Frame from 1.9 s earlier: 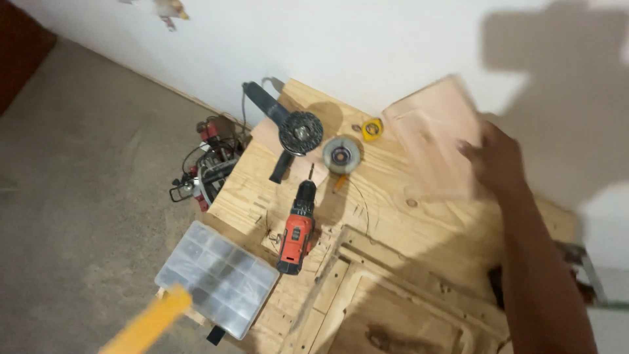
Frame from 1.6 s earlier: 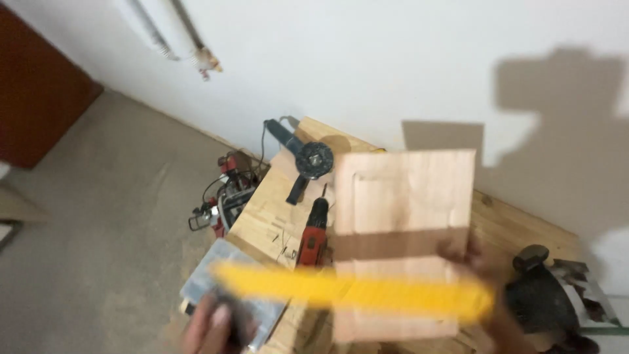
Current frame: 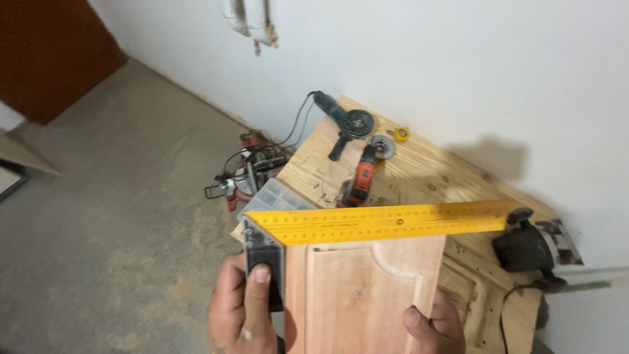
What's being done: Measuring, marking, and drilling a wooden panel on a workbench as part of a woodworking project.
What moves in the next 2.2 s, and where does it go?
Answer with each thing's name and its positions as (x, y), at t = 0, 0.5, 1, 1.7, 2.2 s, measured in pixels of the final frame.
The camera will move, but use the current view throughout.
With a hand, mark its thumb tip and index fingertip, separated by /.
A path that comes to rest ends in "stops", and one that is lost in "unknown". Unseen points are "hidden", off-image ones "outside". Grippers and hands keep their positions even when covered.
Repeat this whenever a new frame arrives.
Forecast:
carved wooden panel: (361, 297) (364, 306) (364, 308) (362, 313) (354, 316)
yellow try square with black handle: (352, 224) (355, 233) (357, 237) (353, 240) (344, 243)
left hand: (261, 266)/(270, 279) (262, 277)/(272, 290) (266, 284)/(273, 300) (262, 287)/(269, 303) (254, 290)/(261, 302)

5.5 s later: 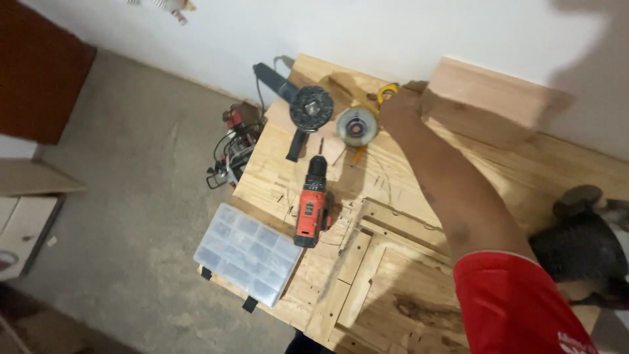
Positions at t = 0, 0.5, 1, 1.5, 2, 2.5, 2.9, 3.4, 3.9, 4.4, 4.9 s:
yellow try square with black handle: (387, 93) (344, 111) (344, 111) (344, 111) (344, 111) (344, 111) (344, 111) hidden hidden hidden hidden
orange cordless drill: (312, 206) (312, 206) (361, 230) (389, 231) (388, 218) (383, 222) (384, 211) (383, 215) (360, 312) outside outside
right hand: (385, 116)/(401, 106) (371, 153)/(372, 133) (333, 254)/(343, 238) (394, 245)/(403, 246) (392, 235)/(400, 236) (393, 237)/(401, 239) (393, 227)/(399, 226) (383, 233)/(393, 221) (367, 331)/(367, 320) outside outside

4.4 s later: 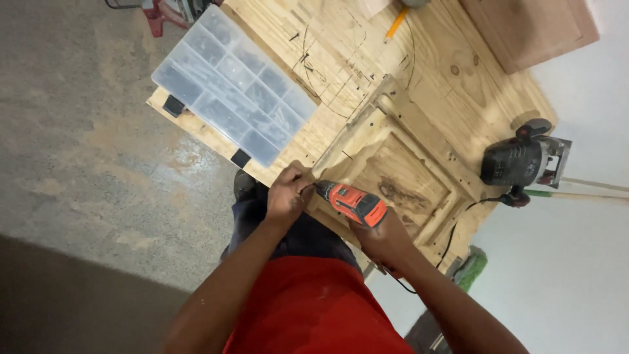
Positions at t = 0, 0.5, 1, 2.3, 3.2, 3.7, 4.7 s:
orange cordless drill: (354, 205) (338, 214) (347, 221) (444, 317) (449, 311) (458, 310) (560, 209)
left hand: (319, 185)/(319, 180) (319, 188)/(317, 187) (328, 204)/(327, 195) (306, 192)/(303, 186) (316, 224)/(313, 220) (393, 272)/(404, 268) (390, 271)/(386, 271)
right hand: (348, 220)/(352, 225) (340, 222)/(344, 217) (348, 235)/(350, 226) (413, 318)/(416, 316) (418, 320)/(417, 324) (425, 316)/(425, 317) (506, 218)/(518, 219)

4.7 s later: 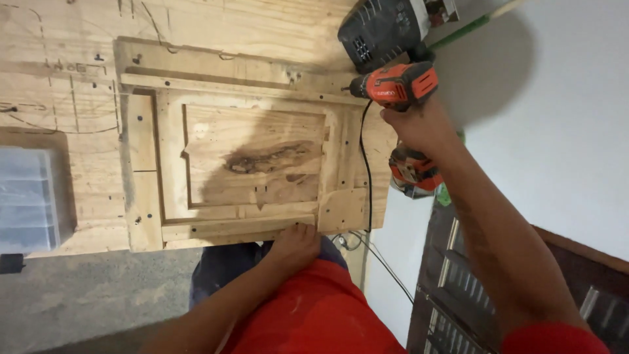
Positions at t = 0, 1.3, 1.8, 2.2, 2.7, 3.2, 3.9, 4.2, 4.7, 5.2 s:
orange cordless drill: (398, 87) (405, 61) (428, 63) outside outside outside stops
clear plastic screw organizer box: (25, 200) (25, 200) (25, 200) (25, 200) (25, 200) (25, 200) (25, 200) (25, 200) (25, 200) (7, 188)
left hand: (312, 238)/(310, 241) (168, 218)/(155, 205) (138, 242)/(138, 219) (123, 235)/(122, 225) (39, 118)/outside (43, 112)/(42, 113) outside outside outside outside
right hand: (385, 117)/(399, 110) (399, 106)/(408, 104) (405, 97)/(397, 67) outside (293, 6)/(312, 6) (92, 232)/(106, 209) (40, 254)/(82, 240) (39, 251)/(78, 238) (51, 244)/(60, 245) (64, 243)/(82, 238)

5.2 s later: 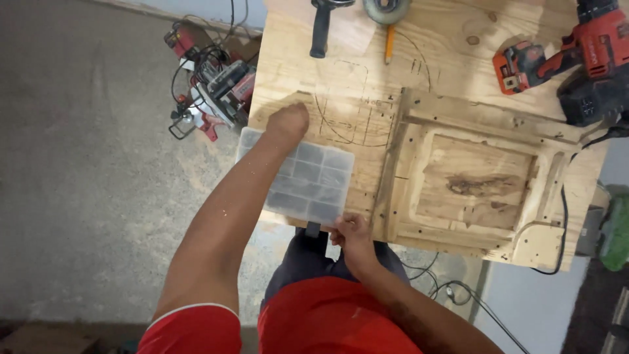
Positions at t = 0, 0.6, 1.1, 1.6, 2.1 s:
left hand: (302, 122)/(300, 121) (143, 196)/(142, 201) (296, 179)/(304, 166) (306, 168)/(318, 155) (247, 208)/(241, 184)
right hand: (339, 220)/(342, 220) (366, 183)/(372, 171) (384, 115)/(377, 112) (383, 119)/(376, 118) (324, 230)/(323, 208)

